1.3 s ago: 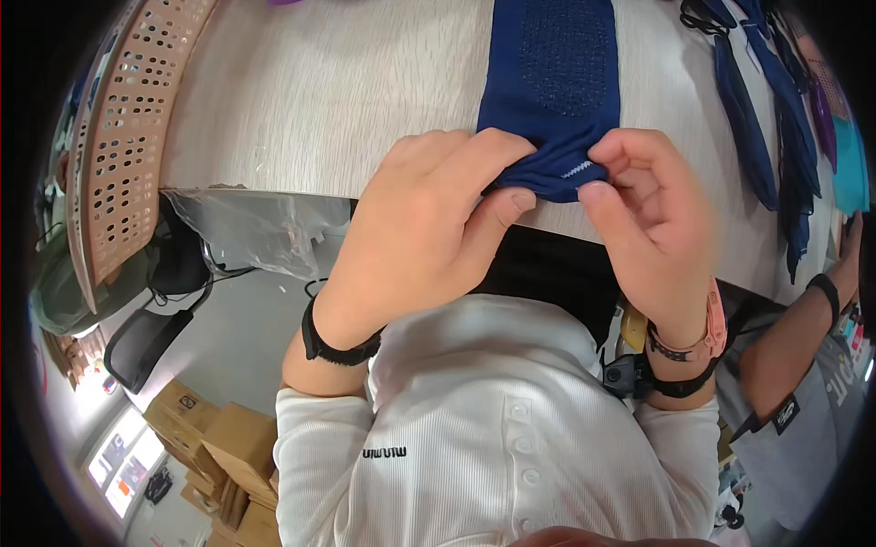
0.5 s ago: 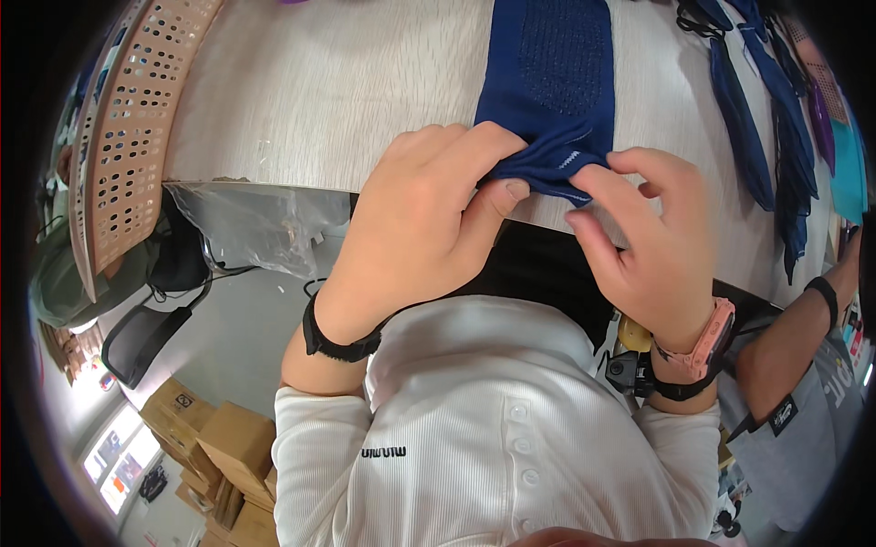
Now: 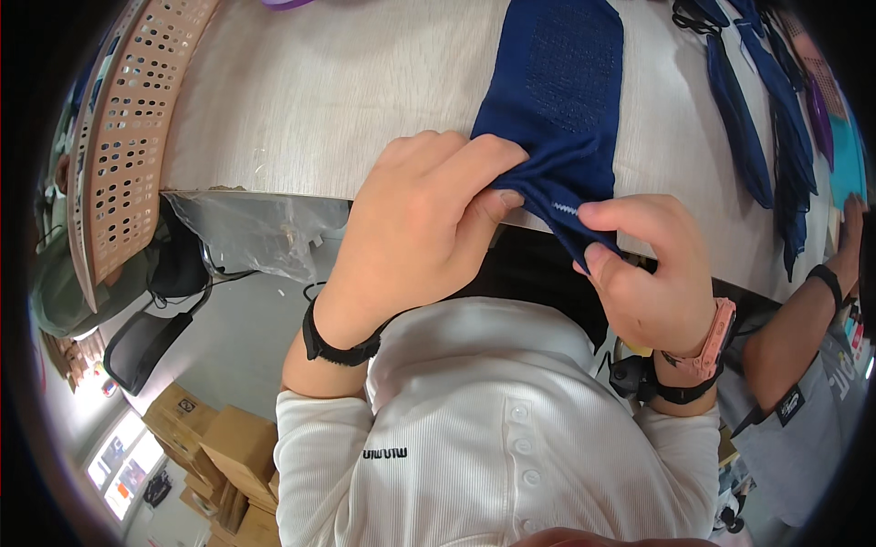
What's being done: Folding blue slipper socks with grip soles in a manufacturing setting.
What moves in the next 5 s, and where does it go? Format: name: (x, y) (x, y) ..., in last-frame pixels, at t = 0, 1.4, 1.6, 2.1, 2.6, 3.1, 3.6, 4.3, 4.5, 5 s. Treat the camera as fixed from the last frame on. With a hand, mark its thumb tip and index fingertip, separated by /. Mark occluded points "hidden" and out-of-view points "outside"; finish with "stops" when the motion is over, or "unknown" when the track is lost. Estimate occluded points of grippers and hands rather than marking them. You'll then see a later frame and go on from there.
pair of navy grip socks: (550, 104) (551, 126) (559, 133) (553, 135) (544, 156) (570, 120) (573, 113) (578, 115) (580, 114) (576, 121)
left hand: (502, 196)/(514, 162) (495, 246)/(497, 260) (503, 256)/(499, 273) (497, 269)/(505, 291) (508, 266)/(532, 275) (512, 248)/(550, 251) (503, 231)/(550, 213) (500, 230)/(552, 215) (499, 229)/(551, 210) (497, 221)/(545, 208)
right hand: (596, 254)/(592, 249) (584, 257)/(609, 204) (596, 253)/(585, 233) (628, 269)/(637, 210) (634, 64)/(648, 37) (616, 7)/outside (611, 243)/(602, 209) (601, 270)/(598, 259) (602, 258)/(596, 242) (600, 270)/(588, 260)

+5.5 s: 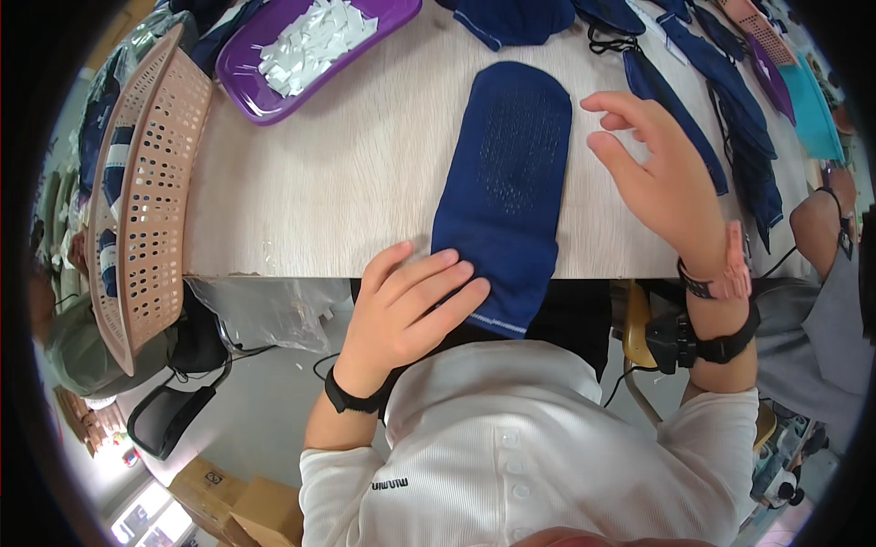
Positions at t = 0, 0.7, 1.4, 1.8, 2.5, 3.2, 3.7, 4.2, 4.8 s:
pair of navy grip socks: (502, 200) (506, 188) (505, 197) (539, 193) (600, 402) (580, 178) (520, 156) (515, 133) (516, 135)
left hand: (453, 299)/(477, 286) (454, 303)/(479, 294) (452, 295)/(480, 288) (461, 305)/(483, 293) (582, 414)/(623, 303) (551, 309)/(547, 202) (464, 231)/(468, 219) (490, 273)/(431, 229) (516, 282)/(539, 209)
right hand: (598, 140)/(597, 111) (548, 61)/(551, 58) (535, 88)/(545, 74) (646, 92)/(656, 42) (741, 499)/(752, 493) (685, 30)/outside outside (542, 47)/(538, 45) (533, 42)/(538, 27)

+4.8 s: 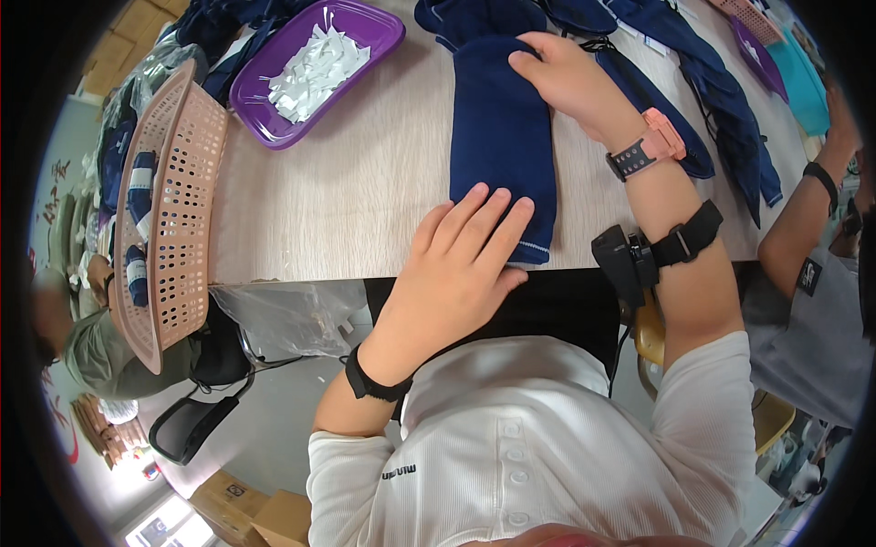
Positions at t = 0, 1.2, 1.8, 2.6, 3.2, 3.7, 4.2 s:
pair of navy grip socks: (502, 144) (510, 174) (514, 171) (519, 144) (511, 149) stops
left hand: (511, 278)/(523, 208) (500, 306)/(520, 275) (494, 291)/(527, 262) (520, 272)/(534, 245) (484, 279)/(500, 237) (499, 287)/(515, 230) (505, 282)/(518, 227)
right hand: (510, 56)/(516, 40) (518, 73)/(524, 64) (519, 69)/(531, 66) (521, 267)/(524, 193) (601, 221)/(602, 150) (591, 226)/(590, 191) (591, 225)/(590, 190)

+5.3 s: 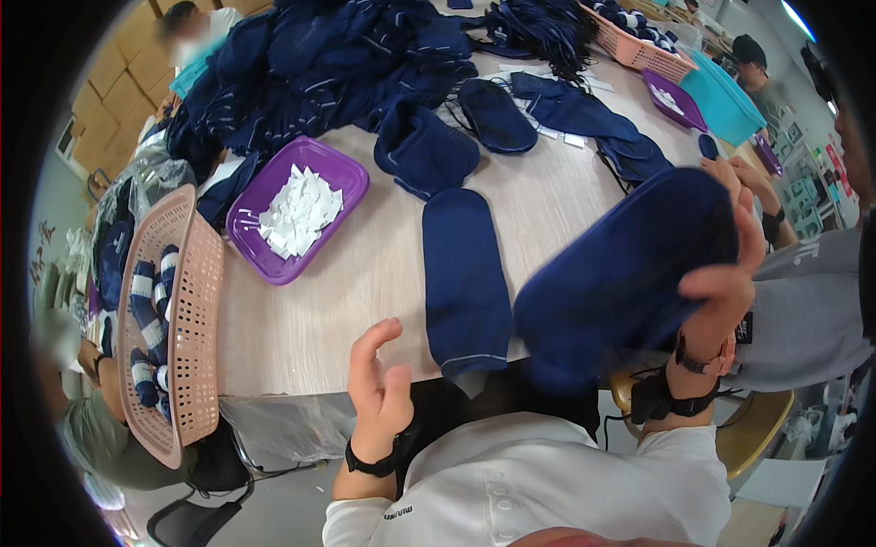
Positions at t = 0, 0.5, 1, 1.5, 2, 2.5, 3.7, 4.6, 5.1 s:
navy eye mask with black straps: (627, 276) (405, 358) (480, 343) (434, 371) (443, 354) (423, 358) (441, 329) (421, 324) (395, 325)
left hand: (408, 367)/(391, 328) (371, 374)/(378, 341) (300, 454)/(290, 352) (402, 377)/(388, 327) (460, 391)/(433, 316) (401, 358)/(419, 310) (456, 365)/(471, 346) (436, 348)/(430, 310) (409, 341)/(399, 307)
right hand: (682, 268)/(684, 256) (512, 396)/(508, 359) (569, 342)/(565, 315) (455, 411)/(462, 348) (455, 368)/(451, 348) (461, 414)/(449, 391) (462, 340)/(430, 306) (448, 353)/(440, 340) (445, 345)/(429, 332)

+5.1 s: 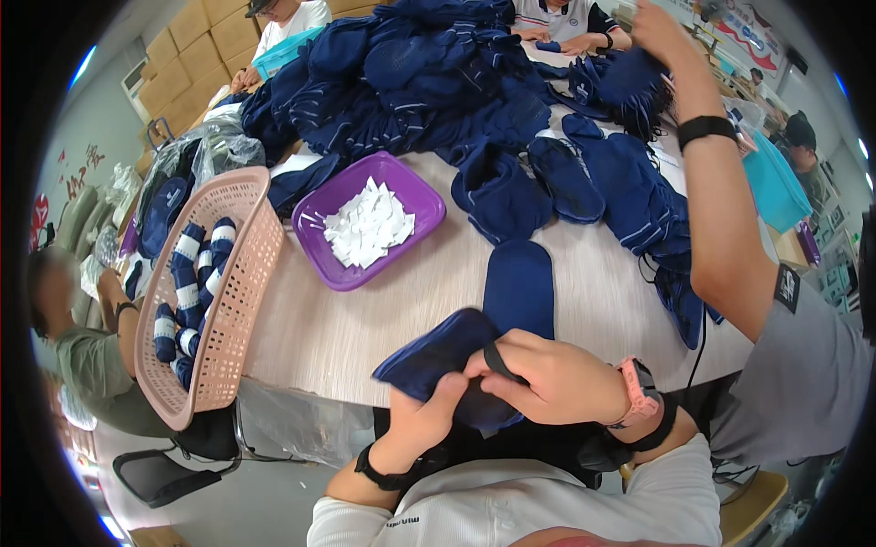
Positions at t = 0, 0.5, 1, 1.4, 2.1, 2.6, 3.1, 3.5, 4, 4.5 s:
navy eye mask with black straps: (449, 358) (402, 339) (400, 335) (400, 340) (405, 336) (434, 352) (423, 351) (427, 355) (452, 352) (447, 374)
left hand: (458, 376)/(454, 343) (388, 347)/(376, 322) (377, 338)/(371, 318) (381, 340)/(374, 317) (387, 339)/(380, 315) (420, 340)/(419, 314) (418, 335)/(426, 317) (403, 337)/(401, 308) (447, 364)/(447, 343) (462, 392)/(461, 383)
right hand: (490, 386)/(479, 372) (502, 371)/(503, 364) (532, 437)/(522, 425) (532, 413)/(532, 402) (538, 414)/(541, 404) (497, 517)/(469, 513) (459, 520)/(456, 513) (496, 499)/(499, 495) (477, 458)/(471, 461) (464, 402)/(455, 399)

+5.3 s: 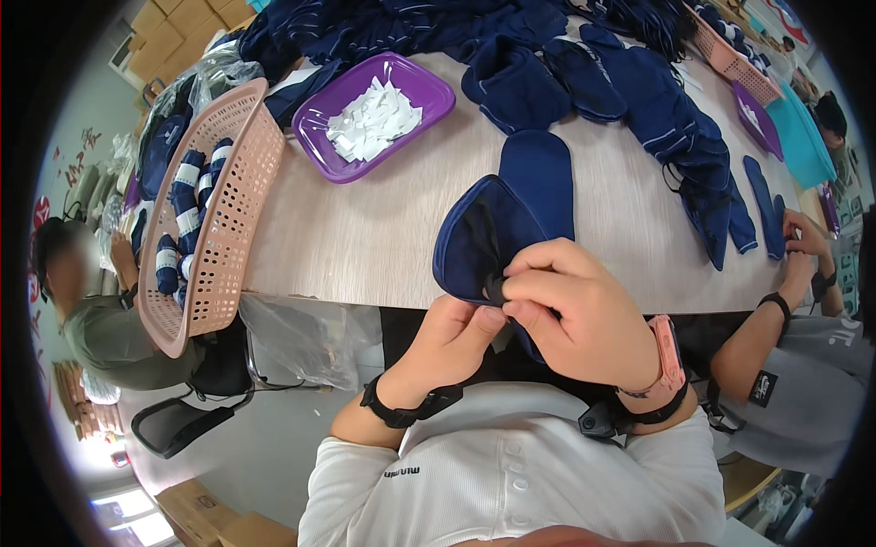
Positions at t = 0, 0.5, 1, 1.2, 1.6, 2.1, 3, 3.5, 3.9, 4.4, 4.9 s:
navy eye mask with black straps: (493, 253) (495, 253) (502, 261) (487, 264) (535, 329) (546, 348) (363, 230) (377, 226) (381, 220) (374, 223) (425, 253)
left hand: (499, 305)/(516, 293) (498, 309)/(511, 285) (494, 293)/(506, 272) (475, 286)/(493, 254) (526, 334)/(531, 328) (537, 359)/(546, 351) (355, 235)/(366, 209) (337, 231)/(333, 222) (409, 288)/(352, 223) (341, 302)/(356, 278) (353, 309)/(376, 292)
right hand: (515, 307)/(509, 297) (514, 282)/(527, 268) (527, 313)/(495, 285) (515, 327)/(483, 281) (536, 328)/(552, 280) (540, 298)/(543, 263) (600, 259)/(605, 252) (539, 316)/(537, 261) (531, 338)/(533, 270) (543, 328)/(538, 272) (541, 323)/(536, 270)

